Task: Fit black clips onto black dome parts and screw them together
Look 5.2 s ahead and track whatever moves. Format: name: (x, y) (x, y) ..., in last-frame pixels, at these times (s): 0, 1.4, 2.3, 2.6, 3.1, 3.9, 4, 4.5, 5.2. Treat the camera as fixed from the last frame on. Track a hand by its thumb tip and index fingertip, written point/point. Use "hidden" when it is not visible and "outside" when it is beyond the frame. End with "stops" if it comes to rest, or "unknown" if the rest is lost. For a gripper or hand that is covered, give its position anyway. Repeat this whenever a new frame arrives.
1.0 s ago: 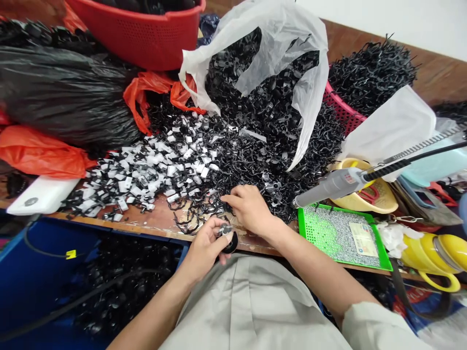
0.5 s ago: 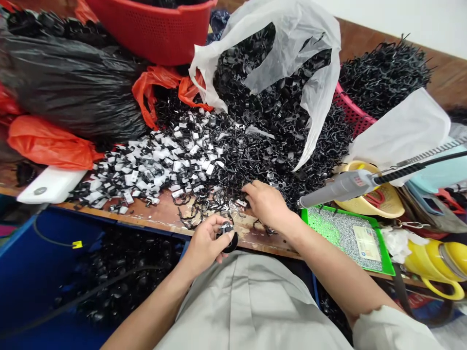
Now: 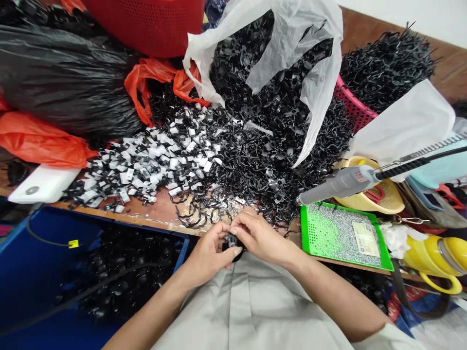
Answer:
black dome part: (233, 245) (236, 235) (250, 235) (250, 237) (245, 236) (235, 245) (234, 246) (229, 237) (227, 237)
thin curved black clip: (233, 233) (248, 221) (254, 219) (250, 216) (244, 221) (234, 231) (233, 232) (227, 227) (225, 224)
left hand: (241, 246)/(236, 237) (242, 235)/(241, 218) (258, 233)/(254, 220) (254, 235)/(251, 225) (249, 230)/(244, 225) (231, 232)/(234, 235) (229, 232)/(232, 234) (225, 221)/(226, 222) (222, 220)/(225, 222)
right hand: (234, 229)/(234, 233) (253, 223)/(253, 211) (257, 223)/(255, 223) (259, 221)/(262, 229) (251, 223)/(256, 232) (240, 228)/(251, 238) (240, 230)/(249, 241) (253, 224)/(250, 224) (240, 226)/(233, 220)

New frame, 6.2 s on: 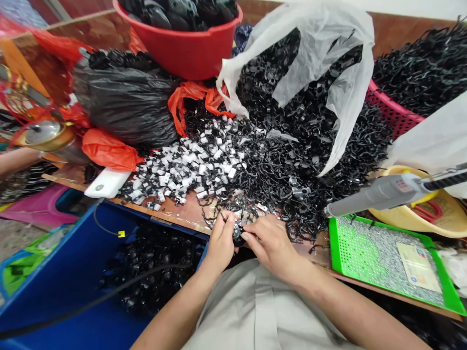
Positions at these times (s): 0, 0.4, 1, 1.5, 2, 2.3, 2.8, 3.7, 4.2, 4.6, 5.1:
black dome part: (239, 234) (229, 226) (230, 228) (236, 223) (256, 232) (256, 233) (255, 231) (271, 235) (298, 236) (331, 248) (331, 240)
grey electric screwdriver: (379, 193) (379, 193) (379, 193) (379, 193) (379, 193) (379, 193) (379, 193) (379, 193) (379, 193) (434, 201) (431, 207)
black clip with round cap: hidden hidden (264, 231) (269, 227) (257, 227) (256, 226) (257, 228) (272, 229) (292, 225) (327, 236) (326, 230)
left hand: (234, 216)/(236, 220) (223, 211)/(225, 215) (224, 210)/(227, 218) (221, 209)/(236, 213) (241, 212)/(260, 215) (260, 233)/(259, 220) (260, 241)/(254, 213) (276, 243)/(276, 227) (305, 234)/(293, 225) (341, 245)/(325, 237) (341, 236)/(323, 229)
right hand: (249, 234)/(244, 231) (220, 156)/(205, 148) (265, 235)/(258, 223) (270, 236)/(266, 219) (258, 247)/(257, 215) (258, 249)/(256, 216) (272, 243)/(267, 233) (277, 235)/(280, 241) (373, 205)/(381, 183) (384, 214)/(392, 194) (384, 207)/(389, 201)

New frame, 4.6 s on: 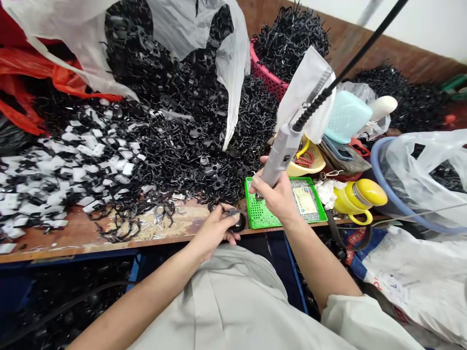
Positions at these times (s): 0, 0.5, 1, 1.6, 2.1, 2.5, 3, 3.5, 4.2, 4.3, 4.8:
grey electric screwdriver: (279, 157) (288, 163) (316, 167) (282, 180) (287, 175) (282, 179) (283, 183) (316, 178) (304, 171) (305, 174) (296, 184)
right hand: (254, 178)/(262, 160) (263, 172)/(269, 166) (273, 176)/(280, 162) (244, 193)/(251, 189) (261, 184)/(266, 175) (255, 191)/(260, 185) (255, 193)/(261, 185) (274, 186)/(279, 173) (268, 187)/(274, 173) (273, 187)/(279, 175) (266, 193)/(273, 185)

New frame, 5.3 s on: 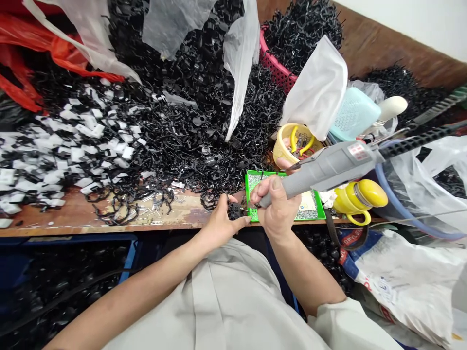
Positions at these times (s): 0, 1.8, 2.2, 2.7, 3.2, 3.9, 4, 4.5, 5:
grey electric screwdriver: (321, 171) (268, 165) (263, 161) (257, 156) stops
left hand: (249, 218)/(237, 206) (127, 312)/(142, 296) (167, 228)/(172, 225) (178, 207)/(181, 208) (166, 201)/(171, 203) outside outside outside (32, 71)/(47, 89)
right hand: (275, 180)/(281, 169) (242, 178)/(261, 161) (248, 184)/(264, 170) (208, 214)/(211, 203) (175, 203)/(175, 210) (196, 229)/(190, 228) stops

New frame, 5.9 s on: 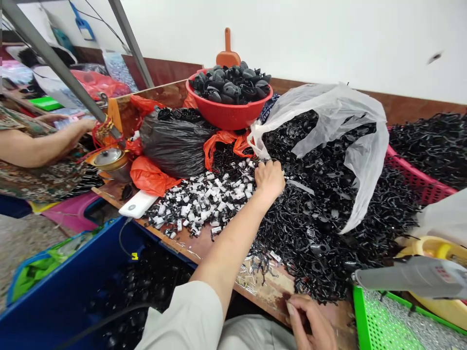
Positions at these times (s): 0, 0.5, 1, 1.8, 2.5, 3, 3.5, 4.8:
left hand: (284, 173)/(281, 170) (239, 177)/(238, 171) (223, 158)/(225, 156) (265, 179)/(265, 177) (239, 183)/(235, 178) (234, 182)/(229, 170) (222, 162)/(214, 155) (235, 168)/(235, 169)

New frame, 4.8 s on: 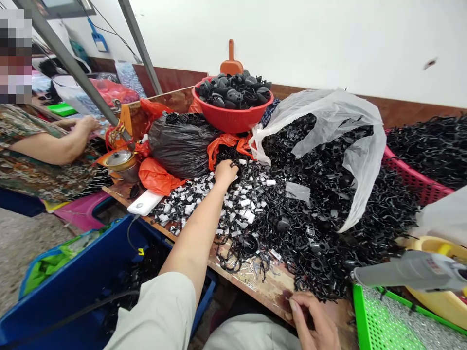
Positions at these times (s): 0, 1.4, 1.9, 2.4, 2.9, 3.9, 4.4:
left hand: (237, 169)/(238, 170) (281, 282)/(284, 283) (288, 257)/(288, 256) (304, 279)/(297, 266) (302, 283)/(304, 283) (309, 284)/(306, 271) (299, 286)/(299, 276)
right hand: (297, 310)/(294, 304) (291, 291)/(285, 290) (312, 299)/(310, 298) (310, 273)/(309, 274) (314, 280)/(313, 283) (318, 284)/(313, 280) (304, 278)/(300, 276)

